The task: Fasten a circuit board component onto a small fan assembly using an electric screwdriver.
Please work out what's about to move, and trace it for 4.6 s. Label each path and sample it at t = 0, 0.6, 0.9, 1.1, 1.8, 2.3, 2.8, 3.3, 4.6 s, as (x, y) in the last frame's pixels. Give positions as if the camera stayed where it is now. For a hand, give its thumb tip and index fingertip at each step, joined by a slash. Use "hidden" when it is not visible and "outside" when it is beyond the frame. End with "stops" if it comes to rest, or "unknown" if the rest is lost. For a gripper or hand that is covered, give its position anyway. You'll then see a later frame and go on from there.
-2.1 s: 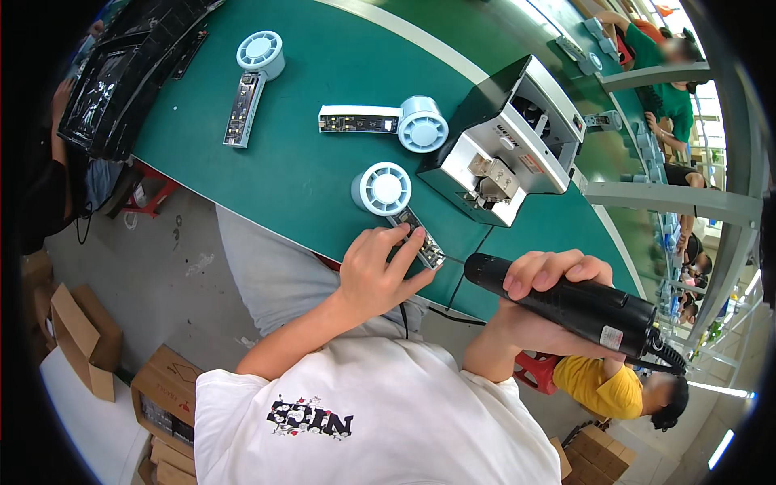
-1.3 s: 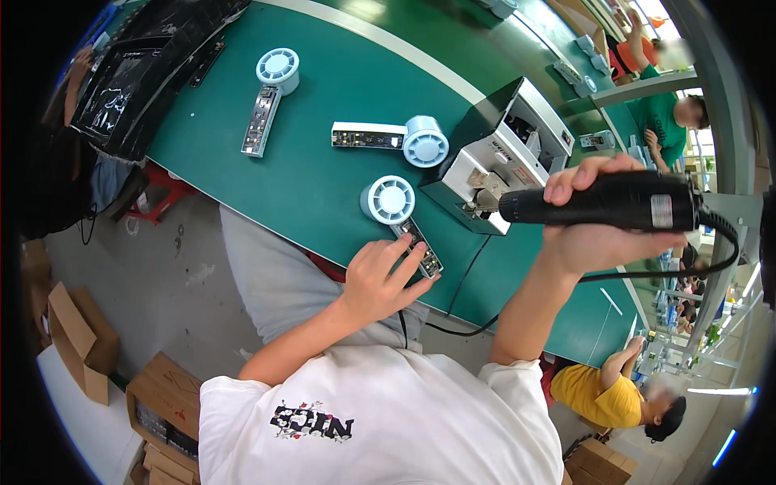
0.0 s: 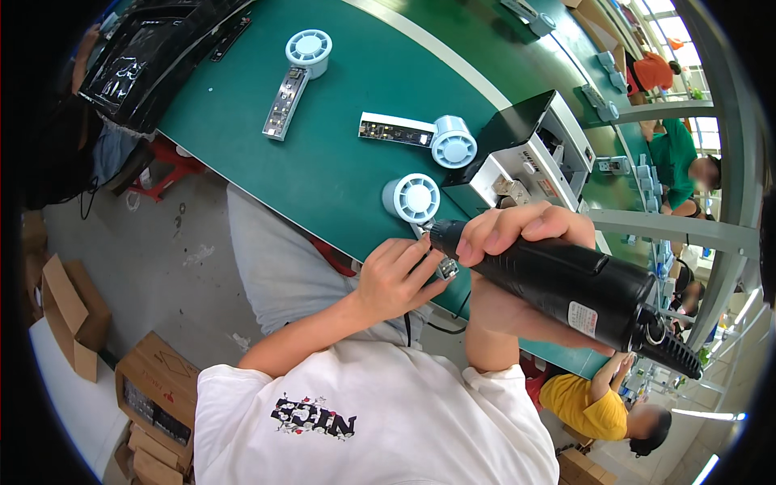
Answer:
black electric screwdriver: (552, 279) (547, 270) (562, 244) (574, 230) (563, 246) (565, 250) (556, 245) (560, 242) (570, 227)
right hand: (609, 355)/(544, 214) (600, 358)/(538, 233) (647, 307)/(583, 179) (649, 299)/(601, 172) (635, 324)/(581, 190) (640, 324)/(589, 197) (630, 331)/(551, 187) (626, 336)/(551, 187) (648, 280)/(580, 173)

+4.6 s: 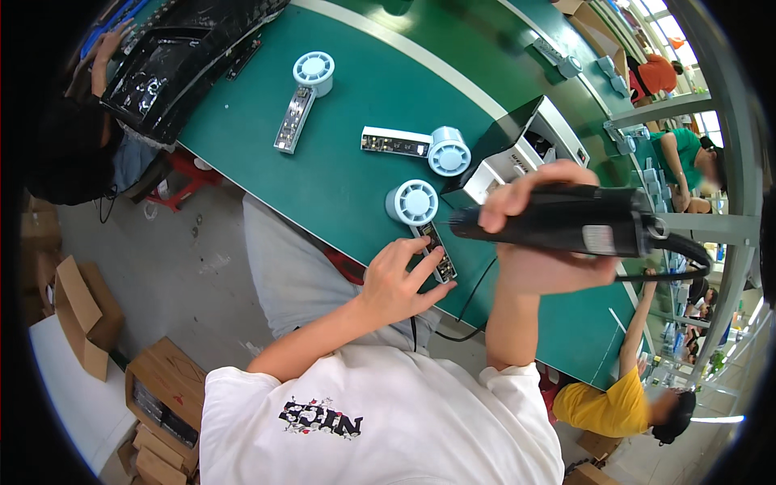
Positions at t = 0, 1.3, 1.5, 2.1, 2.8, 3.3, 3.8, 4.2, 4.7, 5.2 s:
black electric screwdriver: (555, 222) (662, 254) (661, 248) (669, 273) (619, 208) (593, 279) (562, 253) (553, 254) (549, 260) (545, 262)
light blue handheld fan with exposed circuit board: (422, 227) (549, 62) stops
light blue handheld fan with exposed circuit board: hidden outside outside (418, 90) (416, 234) stops
left hand: (449, 281)/(444, 251) (471, 18)/(489, 13) outside (414, 113)/(397, 84) (425, 286)/(420, 257) (424, 301)/(421, 259) stops
right hand: (639, 271)/(562, 169) (693, 280)/(679, 234) (693, 275)/(678, 228) (702, 297)/(692, 242) (674, 234)/(613, 170) (662, 338)/(621, 232) (636, 319)/(581, 201) (619, 322)/(558, 209) (600, 329)/(537, 217) (592, 343)/(540, 223)

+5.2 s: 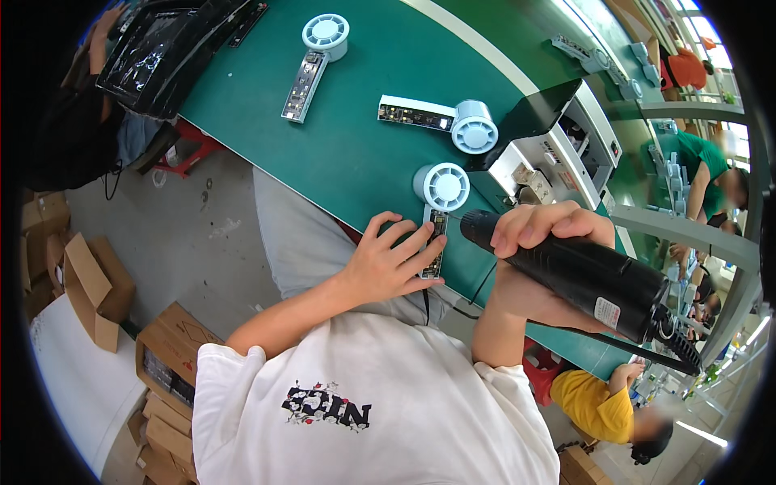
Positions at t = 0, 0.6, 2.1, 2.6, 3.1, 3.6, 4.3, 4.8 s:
black electric screwdriver: (567, 267) (659, 239) (563, 330) (551, 341) (649, 248) (600, 312) (585, 316) (575, 318)
left hand: (438, 279)/(441, 240) (452, 271)/(460, 243) (457, 267)/(458, 247) stops
right hand: (602, 358)/(568, 225) (710, 319)/(691, 200) (604, 397)/(584, 306) (541, 371)/(559, 321) (696, 337)/(675, 209) (646, 377)/(631, 280) unknown

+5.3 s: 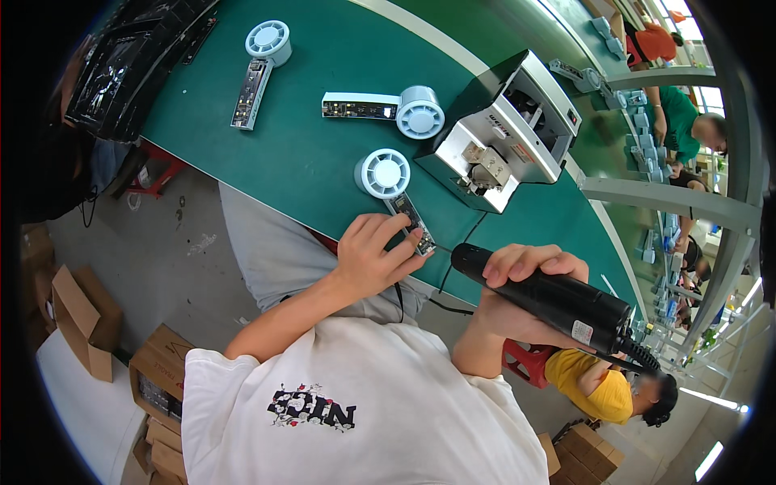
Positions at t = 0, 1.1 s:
black electric screwdriver: (542, 295) (587, 212)
right hand: (593, 361)/(555, 265) (671, 277)/(608, 164)

